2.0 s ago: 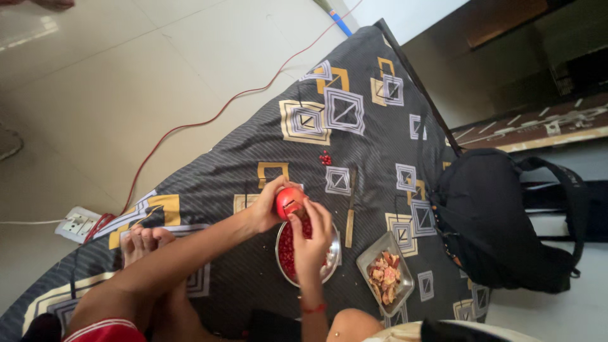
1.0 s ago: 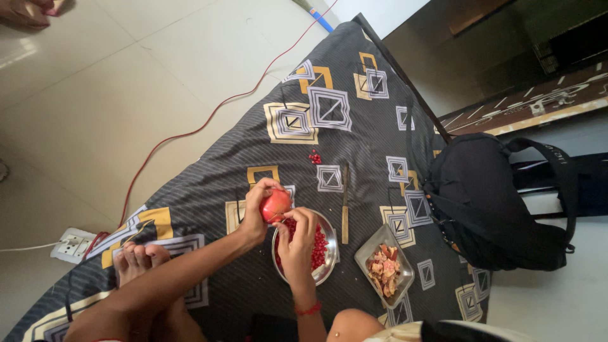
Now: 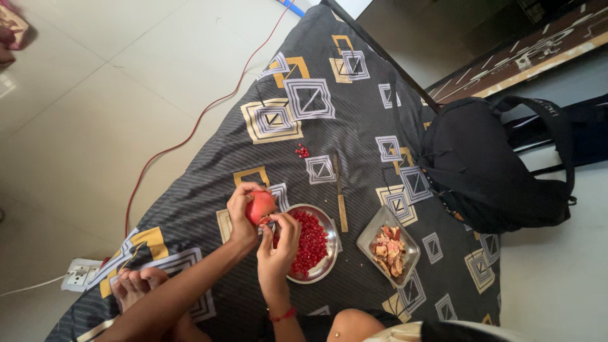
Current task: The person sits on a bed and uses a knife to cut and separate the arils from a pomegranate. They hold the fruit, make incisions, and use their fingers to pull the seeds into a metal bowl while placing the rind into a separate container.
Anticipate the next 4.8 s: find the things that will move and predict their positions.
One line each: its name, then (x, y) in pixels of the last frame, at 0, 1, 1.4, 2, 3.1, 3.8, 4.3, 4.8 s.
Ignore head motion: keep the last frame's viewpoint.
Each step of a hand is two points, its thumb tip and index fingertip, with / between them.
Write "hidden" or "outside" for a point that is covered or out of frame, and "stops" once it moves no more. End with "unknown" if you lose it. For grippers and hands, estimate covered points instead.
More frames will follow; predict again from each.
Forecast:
red pomegranate: (260, 208) (265, 208) (264, 208) (267, 209) (314, 252) (304, 231) (294, 222) (291, 219)
wooden-handled knife: (340, 193) (340, 193) (340, 193) (340, 193) (340, 193) (339, 190) (334, 213) (315, 247)
pomegranate crown rind piece: (266, 220) (269, 226) (266, 231) (278, 231) (393, 245) hidden hidden hidden
left hand: (248, 196)/(260, 191) (249, 190)/(265, 191) (251, 192)/(266, 191) (257, 193)/(271, 193) (310, 231)/(326, 241) (288, 208)/(315, 210) (287, 203)/(305, 203) (281, 202)/(298, 200)
right hand: (264, 222)/(273, 214) (271, 230)/(279, 224) (269, 233)/(275, 233) (279, 235)/(285, 237) (393, 249)/(395, 249) (336, 201)/(348, 204) (338, 248)/(343, 235) (319, 265)/(321, 249)

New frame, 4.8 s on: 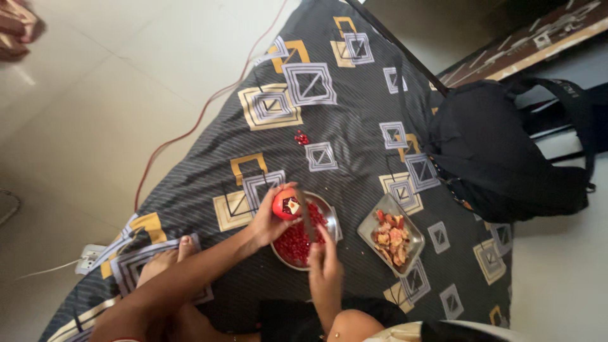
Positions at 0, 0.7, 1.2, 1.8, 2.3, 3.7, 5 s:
wooden-handled knife: (311, 231) (315, 230) (328, 240) (322, 235) (338, 249) (339, 247) (312, 241)
right hand: (315, 249)/(318, 234) (320, 235)/(318, 228) (312, 228)/(319, 231) (310, 225)/(309, 224) (310, 222)/(309, 209) (310, 224)/(309, 212) (303, 227)/(299, 227)

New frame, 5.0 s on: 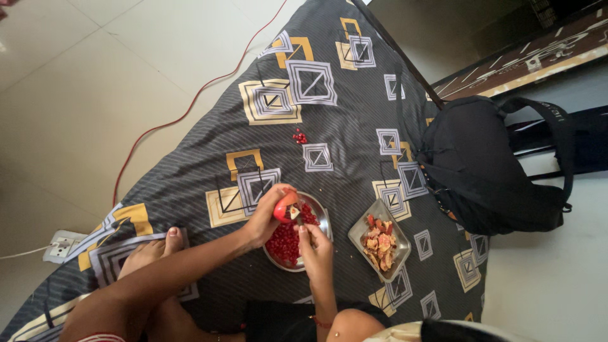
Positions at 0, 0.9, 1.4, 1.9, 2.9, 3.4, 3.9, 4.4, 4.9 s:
wooden-handled knife: (312, 242) (328, 273) (334, 270) (406, 291) (322, 250) (319, 251) (309, 244) (308, 257) (308, 250)
right hand: (301, 227)/(296, 227) (298, 220)/(304, 227) (298, 224)/(307, 235) (388, 236)/(400, 245) (308, 222)/(305, 226) (306, 221)/(302, 227) (303, 220)/(299, 225) (304, 220)/(296, 230) (295, 214)/(296, 224)

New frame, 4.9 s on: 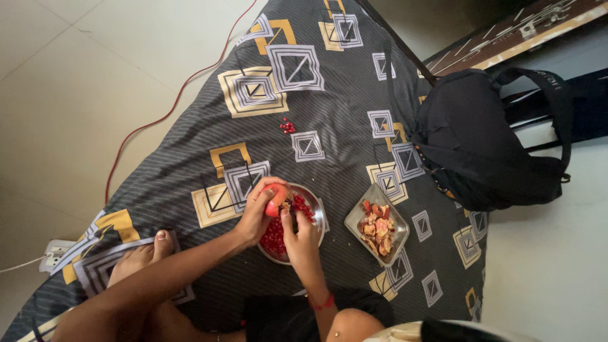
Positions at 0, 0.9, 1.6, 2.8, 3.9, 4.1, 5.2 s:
red pomegranate: (276, 199) (279, 202) (276, 201) (292, 203) (289, 209) stops
wooden-handled knife: (302, 247) (300, 250) (408, 271) (402, 260) (350, 254) (355, 249) (338, 246)
left hand: (273, 191)/(282, 183) (274, 193)/(286, 188) (268, 184)/(283, 184) (275, 184)/(301, 193) (285, 195)/(288, 191) (286, 195)/(289, 191) (290, 198)/(292, 194)
right hand: (285, 211)/(288, 221) (274, 221)/(277, 219) (388, 221)/(399, 230) (381, 216)/(392, 214) (307, 216)/(310, 222) (307, 216)/(311, 219) (299, 218)/(303, 226)

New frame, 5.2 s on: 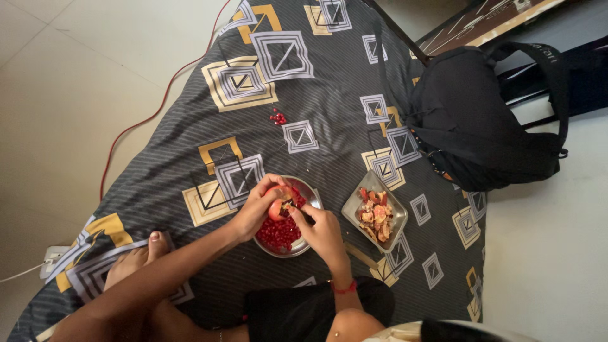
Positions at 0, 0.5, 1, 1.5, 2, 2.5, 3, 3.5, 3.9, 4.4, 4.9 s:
red pomegranate: (280, 203) (279, 207) (282, 211) (280, 210) (281, 212) (280, 214) (281, 215) (280, 219) (285, 236) (292, 251) (293, 267)
wooden-handled knife: (334, 237) (330, 229) (390, 232) (418, 264) (399, 257) (391, 269) (389, 272) (386, 263) (334, 267) (316, 270) hidden
left hand: (282, 190)/(284, 186) (280, 192)/(286, 186) (279, 192)/(288, 190) (279, 190)/(285, 190) (281, 197)/(288, 192) (281, 196)/(288, 194) (281, 198)/(287, 196) (279, 202)/(296, 197) (270, 218)/(288, 202) (278, 232)/(308, 234) (282, 243)/(303, 242)
right hand: (292, 211)/(298, 218) (287, 216)/(293, 216) (352, 201)/(356, 203) (392, 217)/(400, 220) (403, 223)/(396, 220) (395, 238)/(390, 235) (388, 261)/(386, 257) (374, 265)/(378, 253) (333, 292)/(313, 291) (325, 292)/(300, 289) unknown

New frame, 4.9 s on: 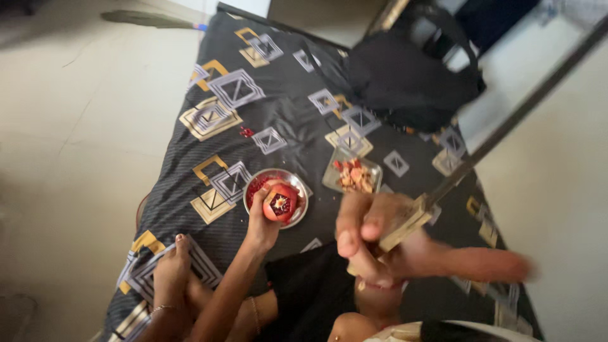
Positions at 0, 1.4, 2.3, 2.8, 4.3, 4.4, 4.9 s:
wooden-handled knife: (465, 169) (431, 245) (391, 216) (289, 218) (286, 198) (287, 199) (296, 199)
left hand: (265, 187)/(281, 184) (270, 196)/(288, 198) (260, 194)/(275, 191) (264, 187)/(277, 183) (286, 226)/(281, 185) (284, 227)/(281, 185) (288, 234)/(280, 187)
right hand: (443, 261)/(353, 254) (452, 291)/(459, 304) (403, 203)/(400, 194) (299, 232)/(282, 234) (288, 216)/(303, 205) stops

